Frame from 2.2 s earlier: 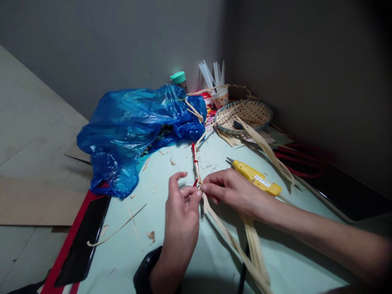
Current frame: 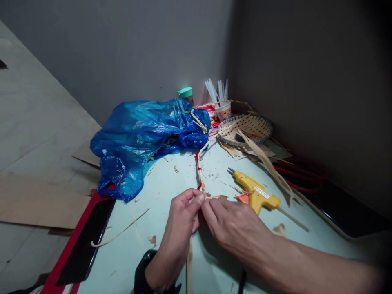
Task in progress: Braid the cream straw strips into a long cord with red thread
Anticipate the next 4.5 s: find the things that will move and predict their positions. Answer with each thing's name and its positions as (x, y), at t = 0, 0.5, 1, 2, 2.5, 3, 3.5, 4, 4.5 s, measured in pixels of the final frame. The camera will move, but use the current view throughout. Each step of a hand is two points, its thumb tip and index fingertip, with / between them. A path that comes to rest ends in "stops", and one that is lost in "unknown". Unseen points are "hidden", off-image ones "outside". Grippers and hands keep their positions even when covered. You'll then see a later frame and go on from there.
braided straw cord with red thread: (203, 189) (200, 189) (200, 196) (200, 195) (199, 193) (201, 200) (201, 201) (200, 198) (203, 201)
right hand: (221, 216)/(208, 214) (204, 190)/(205, 202) (202, 200)/(208, 210) (203, 200)/(209, 213) (202, 198)/(198, 210) (213, 207)/(213, 213) (208, 224)/(208, 230) (206, 212)/(202, 199) (213, 213)/(211, 214)

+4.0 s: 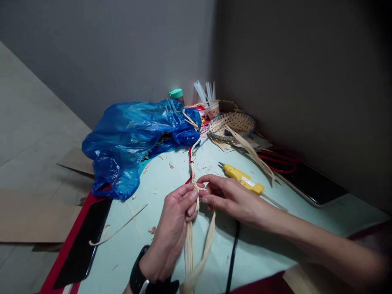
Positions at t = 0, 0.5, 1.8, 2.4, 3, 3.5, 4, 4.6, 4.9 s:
long cream straw strip: (249, 149) (249, 149) (257, 134) (223, 197) (205, 203) (204, 202) (271, 255) (224, 267) (221, 277)
left hand: (203, 189)/(204, 188) (201, 190)/(198, 191) (201, 188)/(197, 189) (199, 186)/(196, 188) (203, 189)/(199, 189) (207, 191)/(200, 189) (204, 192)/(196, 190) (207, 196)/(199, 191) (208, 196)/(200, 193)
right hand: (201, 196)/(197, 187) (207, 195)/(206, 199) (244, 126)/(241, 129) (230, 205)/(223, 202) (219, 244)/(202, 235) (209, 236)/(200, 230) (248, 231)/(233, 231) outside unknown

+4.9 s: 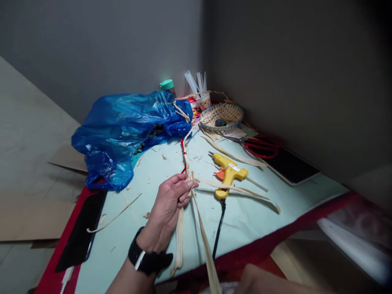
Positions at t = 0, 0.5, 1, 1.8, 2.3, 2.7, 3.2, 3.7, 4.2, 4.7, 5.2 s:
long cream straw strip: (206, 247) (201, 234) (199, 226) (198, 223) (199, 225) (202, 223) hidden hidden hidden hidden hidden
left hand: (196, 181)/(190, 179) (194, 179)/(189, 177) (194, 178)/(188, 177) (191, 177)/(190, 176) (190, 179)/(185, 175) (189, 181)/(191, 187) (196, 189)/(200, 199) (201, 198)/(208, 193) (200, 172)/(203, 172) (197, 176)/(190, 171) (199, 176)/(194, 178)

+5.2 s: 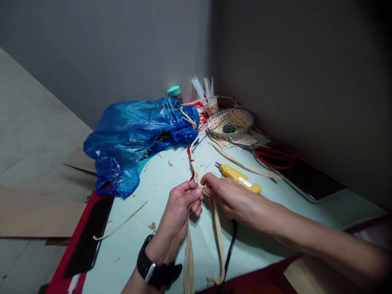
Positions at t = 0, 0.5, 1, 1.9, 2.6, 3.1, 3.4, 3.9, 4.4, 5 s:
braided straw cord with red thread: (198, 182) (198, 185) (196, 184) (195, 186) (195, 188) (194, 187) (195, 185) (198, 187) (196, 189) (191, 189)
left hand: (206, 188)/(201, 189) (203, 189)/(201, 194) (202, 190)/(196, 191) (197, 193)/(196, 188) (200, 195)/(199, 203) (202, 213)/(207, 201) (195, 198)/(200, 196) (206, 194)/(201, 196) (203, 195)/(198, 203) (198, 196)/(195, 198)
right hand: (212, 197)/(209, 196) (212, 201)/(211, 205) (207, 218)/(200, 214) (198, 191)/(204, 207) (201, 194)/(207, 209) (196, 193)/(205, 208) (199, 192)/(207, 207) (205, 198)/(198, 192) (223, 216)/(213, 221) (198, 199)/(196, 201)

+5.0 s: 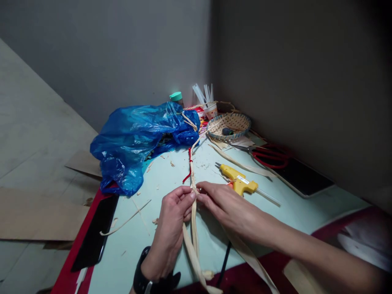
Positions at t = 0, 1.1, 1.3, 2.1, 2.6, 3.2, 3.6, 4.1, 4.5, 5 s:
braided straw cord with red thread: (194, 185) (195, 189) (197, 188) (198, 188) (198, 186) (193, 188) (193, 189) (195, 191) (197, 189) (201, 189)
left hand: (200, 191)/(198, 193) (205, 223)/(211, 202) (209, 216)/(215, 208) (203, 193)/(204, 203) (201, 194)/(208, 197) (199, 194)/(203, 196) (195, 196)/(193, 191) (204, 223)/(210, 223) (207, 216)/(211, 218) (210, 200)/(215, 199)
right hand: (201, 194)/(198, 196) (199, 193)/(209, 208) (200, 191)/(207, 207) (215, 199)/(214, 206) (213, 212)/(202, 208) (197, 191)/(198, 203) (198, 195)/(200, 209) (202, 195)/(208, 208) (203, 196)/(201, 207) (209, 197)/(207, 204)

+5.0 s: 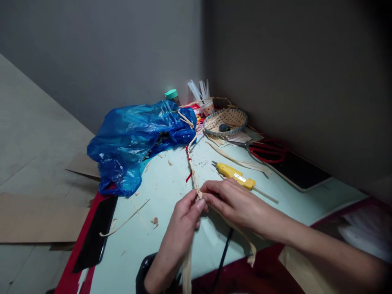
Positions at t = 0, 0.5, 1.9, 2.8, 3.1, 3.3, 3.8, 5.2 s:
braided straw cord with red thread: (197, 187) (196, 187) (190, 189) (194, 188) (195, 188) (196, 188) (193, 189) (188, 193)
left hand: (206, 198)/(212, 196) (203, 195)/(207, 209) unknown
right hand: (205, 195)/(203, 202) (217, 207)/(212, 209) (195, 198)/(202, 212) (201, 198)/(198, 213) (202, 199)/(199, 209) (206, 203)/(202, 210) (212, 231)/(197, 221) (193, 203)/(196, 218)

